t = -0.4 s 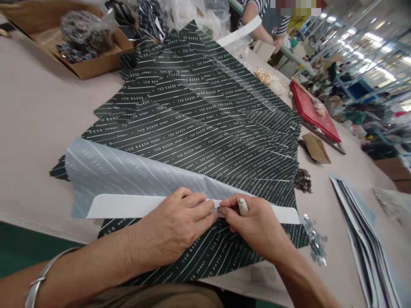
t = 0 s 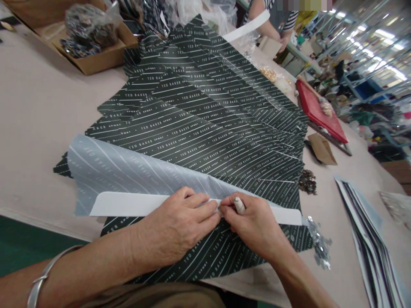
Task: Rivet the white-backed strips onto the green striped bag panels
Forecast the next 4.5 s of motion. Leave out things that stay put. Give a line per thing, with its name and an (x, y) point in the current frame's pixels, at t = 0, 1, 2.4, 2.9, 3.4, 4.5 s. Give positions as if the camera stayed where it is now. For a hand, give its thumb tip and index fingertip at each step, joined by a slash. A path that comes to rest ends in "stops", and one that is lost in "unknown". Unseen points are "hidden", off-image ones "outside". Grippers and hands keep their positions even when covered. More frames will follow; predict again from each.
white tape-wrapped hand tool: (240, 205) (247, 208) (267, 232) (222, 232) (256, 221) hidden
green striped panel with white strip: (191, 204) (191, 205) (194, 203) (193, 205) (194, 203) (403, 228)
left hand: (212, 225)/(220, 216) (215, 221)/(221, 215) (210, 225)/(216, 218) (204, 218)/(210, 223) (205, 221)/(206, 222) unknown
right hand: (225, 206)/(221, 213) (288, 180)/(277, 186) (239, 208)/(216, 212) (193, 210)/(184, 223) (300, 194)/(279, 203) outside

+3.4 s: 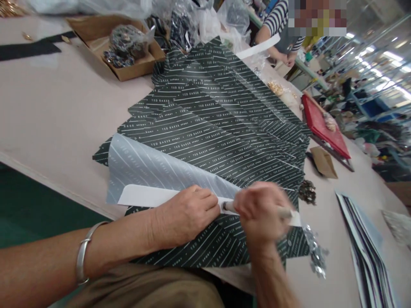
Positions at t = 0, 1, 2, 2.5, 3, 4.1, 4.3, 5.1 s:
white tape-wrapped hand tool: (257, 210) hidden hidden hidden (343, 234) (273, 229) (271, 230) (260, 249)
green striped panel with white strip: (199, 201) outside (410, 293) (382, 274) stops
green striped panel with white strip: hidden (285, 180) hidden hidden hidden (223, 241) (221, 242) (220, 247)
small dark metal stud: hidden hidden hidden hidden (319, 204) (242, 218) (240, 219) (240, 225)
right hand: (292, 191)/(276, 196) outside (346, 232)/(347, 231) (303, 201)/(304, 201) (326, 207)/(316, 207) (245, 221)/(241, 224) (244, 222)/(239, 225) (244, 231)/(239, 225)

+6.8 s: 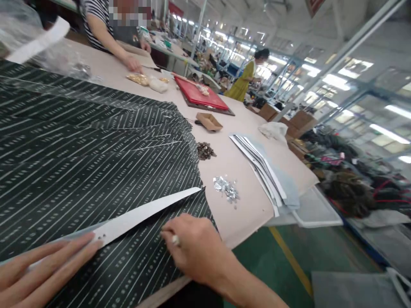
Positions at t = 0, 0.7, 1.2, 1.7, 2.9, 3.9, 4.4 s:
white tape-wrapped hand tool: (176, 241) (245, 203) (246, 202) (246, 201) (122, 217) (136, 213) (127, 218)
green striped panel with white strip: hidden hidden (72, 278) (74, 282) (64, 285) (61, 283) (57, 282)
small silver washer: hidden hidden hidden (233, 205) (103, 236) (102, 240) hidden
right hand: (164, 238)/(161, 238) (238, 206)/(238, 211) unknown

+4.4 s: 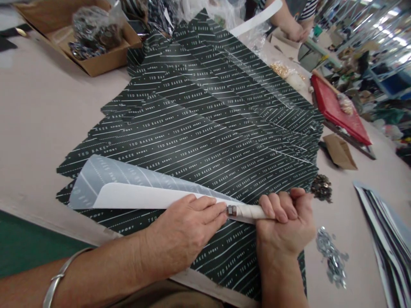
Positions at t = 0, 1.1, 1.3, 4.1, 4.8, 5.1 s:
white tape-wrapped hand tool: (254, 211) (270, 258) (258, 202) hidden (338, 202) (346, 210)
green striped panel with white strip: (196, 216) (195, 215) (191, 222) outside outside outside
left hand: (216, 228)/(228, 218) (217, 228)/(228, 215) (214, 227)/(221, 223) unknown
right hand: (311, 189)/(298, 194) (232, 228)/(214, 234) (224, 180)/(208, 187) (399, 250)/(402, 250) (325, 198)/(322, 204) (329, 207)/(330, 213)

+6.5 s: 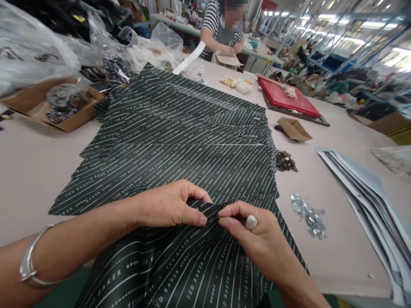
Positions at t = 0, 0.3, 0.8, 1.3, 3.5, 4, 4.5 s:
white tape-wrapped hand tool: (251, 223) (249, 225) (247, 238) (242, 270) (342, 250) (333, 246) (288, 217)
green striped panel with white strip: (196, 244) (195, 244) (198, 241) (206, 239) hidden hidden (167, 204)
small silver washer: hidden hidden hidden hidden hidden (317, 230) (256, 205)
left hand: (208, 224)/(211, 219) (209, 224)/(213, 221) (212, 224)/(211, 226) (211, 230)/(206, 235) unknown
right hand: (222, 218)/(219, 225) (221, 217)/(218, 225) (225, 223)/(221, 221) (226, 239)/(218, 241) (326, 238)/(316, 233) (325, 237)/(315, 235) (260, 202)/(260, 217)

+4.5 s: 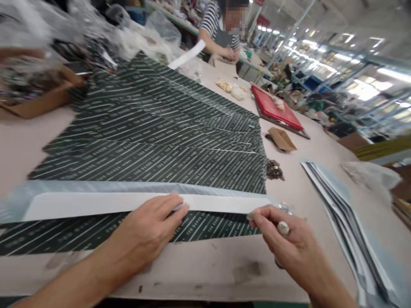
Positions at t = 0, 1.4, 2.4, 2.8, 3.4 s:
white tape-wrapped hand tool: (283, 231) (195, 203) (208, 199) (205, 199) (189, 200)
green striped panel with white strip: (151, 214) (154, 206) stops
small silver washer: (250, 216) (183, 202) (181, 204) hidden hidden
right hand: (255, 215)/(253, 229) (190, 202)/(191, 209) (233, 170)/(233, 172) (229, 170)/(228, 171) (224, 170)/(218, 169)

